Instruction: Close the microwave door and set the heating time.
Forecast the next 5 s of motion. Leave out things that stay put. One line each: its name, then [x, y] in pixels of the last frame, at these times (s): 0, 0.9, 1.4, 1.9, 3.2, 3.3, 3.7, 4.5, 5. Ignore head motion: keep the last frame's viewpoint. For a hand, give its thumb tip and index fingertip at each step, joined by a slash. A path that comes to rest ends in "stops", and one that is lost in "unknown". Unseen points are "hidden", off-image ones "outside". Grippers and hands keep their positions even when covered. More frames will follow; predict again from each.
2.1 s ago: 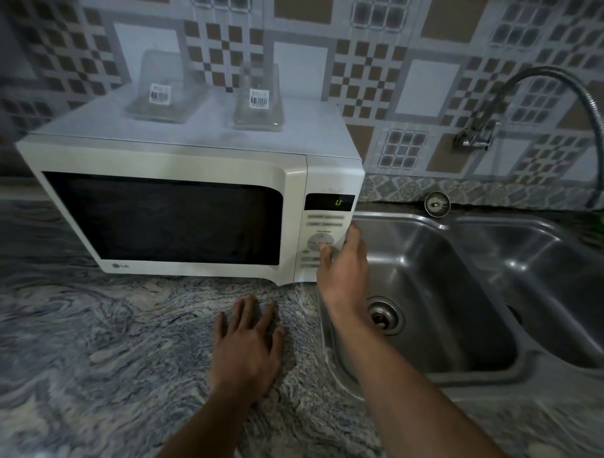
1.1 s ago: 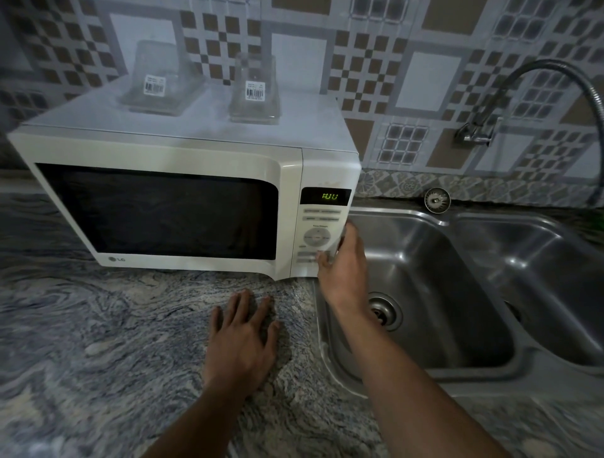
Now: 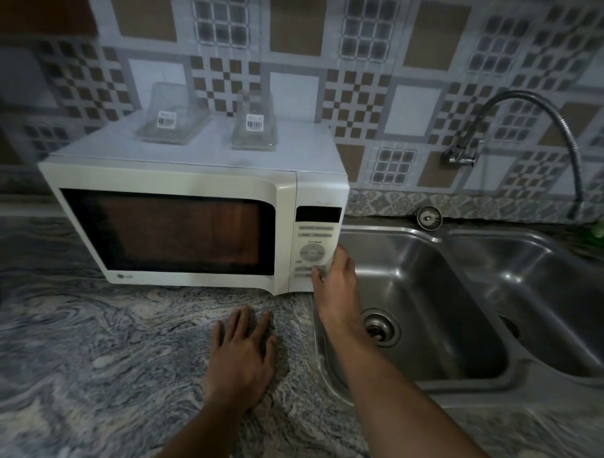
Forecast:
left hand: [274, 334]/[266, 306] [258, 332]/[257, 301] [259, 330]/[258, 301] [258, 334]/[257, 302] [260, 333]/[257, 302] [260, 334]/[257, 303] [262, 330]/[258, 299] [265, 329]/[260, 297] [270, 289]/[265, 269]
right hand: [316, 268]/[333, 247] [293, 343]/[303, 310] [291, 338]/[303, 310] [290, 339]/[302, 310] [291, 338]/[302, 311] [290, 339]/[301, 312] [303, 292]/[337, 270] [311, 273]/[325, 269] [328, 229]/[355, 192]

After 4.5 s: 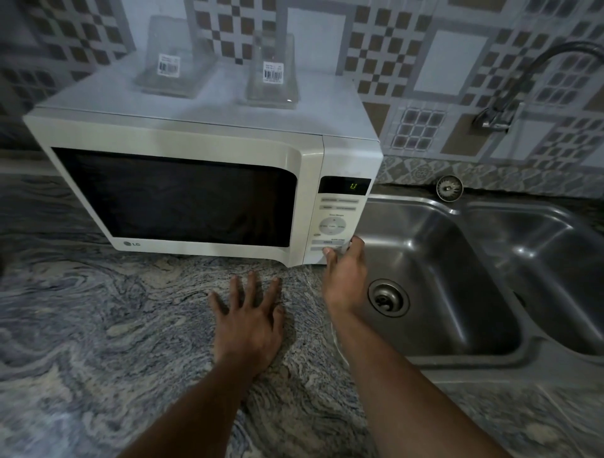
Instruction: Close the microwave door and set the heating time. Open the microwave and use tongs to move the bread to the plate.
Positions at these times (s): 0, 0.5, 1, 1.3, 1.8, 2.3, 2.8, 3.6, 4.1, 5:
white microwave door with dark window: [184, 197] [184, 197] [189, 201] [189, 202] [190, 202] [189, 207] [179, 211] [147, 284] [61, 319] outside
left hand: [281, 303]/[275, 271] [287, 265]/[282, 243] [306, 191]/[299, 202] [305, 192]/[303, 212] [301, 193]/[300, 217] [302, 207]/[292, 236] [282, 163]/[278, 136] [151, 185]/[117, 163] [27, 223]/[29, 216] outside
right hand: [329, 247]/[344, 243] [356, 204]/[389, 163] [351, 164]/[344, 146] [353, 161]/[348, 131] [354, 158]/[348, 121] [351, 162]/[348, 124] [354, 159]/[341, 156] [267, 159]/[269, 139] [178, 153]/[191, 127] outside

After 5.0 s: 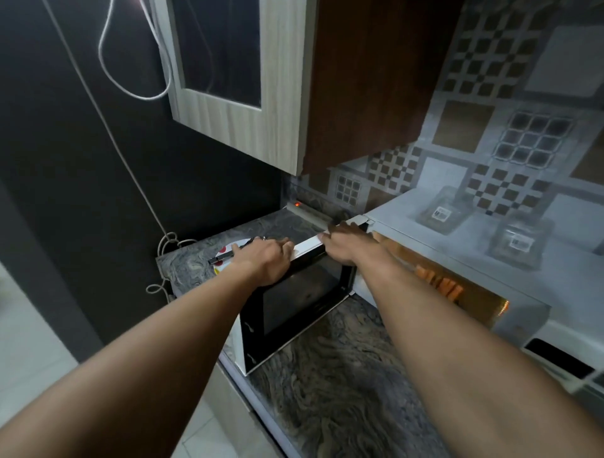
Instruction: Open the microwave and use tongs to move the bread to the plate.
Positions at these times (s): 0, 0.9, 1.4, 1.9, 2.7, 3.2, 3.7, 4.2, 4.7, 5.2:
white microwave door with dark window: [297, 297] [277, 285] [285, 271] stops
white polka-dot plate: [229, 255] [229, 255] [229, 255] [229, 255] [244, 262] [243, 255] [223, 239] [176, 238] [87, 249] outside
left hand: [287, 242]/[288, 243] [254, 218]/[264, 223] [219, 219]/[229, 209] [231, 237]/[239, 226] [232, 248]/[239, 246] [233, 243]/[246, 237] [214, 227]/[229, 219] [168, 226]/[188, 215] [103, 228]/[124, 215] [39, 275]/[83, 261]
right hand: [324, 236]/[327, 233] [282, 215]/[297, 222] [245, 215]/[268, 204] [253, 250]/[274, 244] [263, 276]/[283, 279] [259, 268]/[273, 269] [239, 253]/[257, 253] [201, 251]/[218, 248] [127, 269]/[149, 265] [10, 377]/[79, 376]

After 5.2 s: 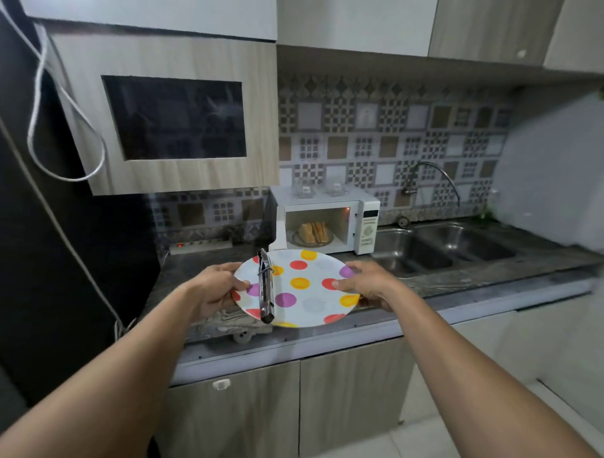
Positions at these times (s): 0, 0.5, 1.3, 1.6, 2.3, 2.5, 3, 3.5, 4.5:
white polka-dot plate: [296, 287] [372, 270] [362, 265] [351, 272] [338, 280] [338, 281] [338, 280] [339, 274] [339, 274]
metal tongs: [266, 285] [266, 285] [266, 285] [266, 285] [266, 285] [266, 285] [266, 285] [340, 252] [369, 183]
left hand: [247, 288]/[252, 271] [331, 268]/[334, 257] [334, 264]/[327, 254] [326, 267]/[318, 261] [317, 276]/[312, 270] [318, 277]/[313, 272] [315, 273]/[309, 271] [335, 269]/[322, 268] [348, 209]/[347, 212]
right hand: [328, 287]/[337, 273] [403, 271]/[402, 262] [382, 261]/[383, 253] [367, 267]/[369, 259] [353, 275]/[355, 270] [351, 275]/[355, 273] [351, 276]/[357, 270] [338, 268]/[340, 273] [349, 219]/[344, 224]

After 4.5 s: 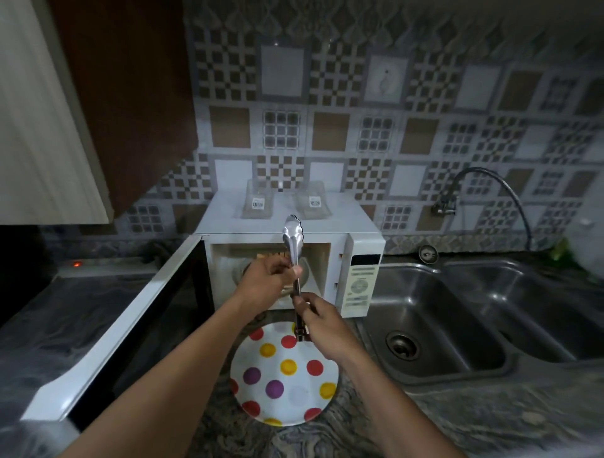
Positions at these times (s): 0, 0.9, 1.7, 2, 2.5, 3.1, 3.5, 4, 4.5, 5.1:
metal tongs: [296, 274] [301, 298] [288, 283] [291, 281] [291, 280] [305, 296] [318, 325] [313, 366] [313, 366] [290, 295]
triangular bread sandwich: [287, 267] [287, 267] [287, 267] [287, 266] [288, 265] [301, 278] [311, 303] [304, 343] stops
left hand: [300, 269]/[300, 271] [234, 368]/[227, 364] [231, 368]/[231, 362] [230, 367]/[229, 360] [230, 366]/[229, 357] [232, 365]/[231, 353] [234, 367]/[231, 345] [234, 368]/[231, 346] [232, 367]/[230, 344] [239, 367]/[235, 351]
right hand: [295, 294]/[289, 296] [300, 313]/[310, 328] [288, 295]/[300, 297] [293, 295]/[301, 294] [297, 293]/[304, 291] [309, 306]/[320, 309] [324, 336]/[337, 343] [321, 384]/[335, 380] [320, 384]/[338, 379] [291, 303]/[307, 306]

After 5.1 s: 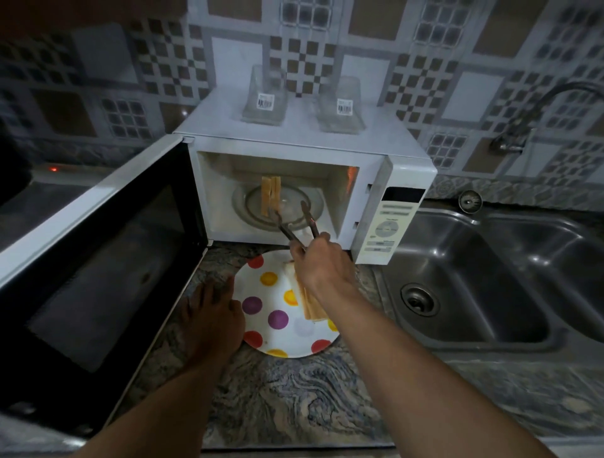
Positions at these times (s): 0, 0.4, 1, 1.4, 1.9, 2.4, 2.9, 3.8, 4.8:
metal tongs: [297, 229] [278, 204] [278, 208] [287, 232] [289, 300] [292, 323] [289, 309] [287, 240] [303, 191]
triangular bread sandwich: [271, 195] [271, 195] [274, 193] [283, 211] [279, 279] [286, 301] stops
left hand: [229, 304]/[227, 285] [229, 304]/[227, 289] [228, 303]/[225, 285] [229, 298]/[228, 275] [228, 297]/[227, 273] [229, 297]/[227, 273] [229, 298]/[229, 272] [292, 218]/[294, 227] [308, 168]/[309, 173]
right hand: [297, 238]/[317, 244] [271, 214]/[285, 217] [286, 217]/[290, 220] [294, 240]/[308, 248] [294, 315]/[314, 312] [293, 339]/[320, 329] [291, 330]/[321, 318] [288, 251]/[284, 259] [310, 222]/[312, 219]

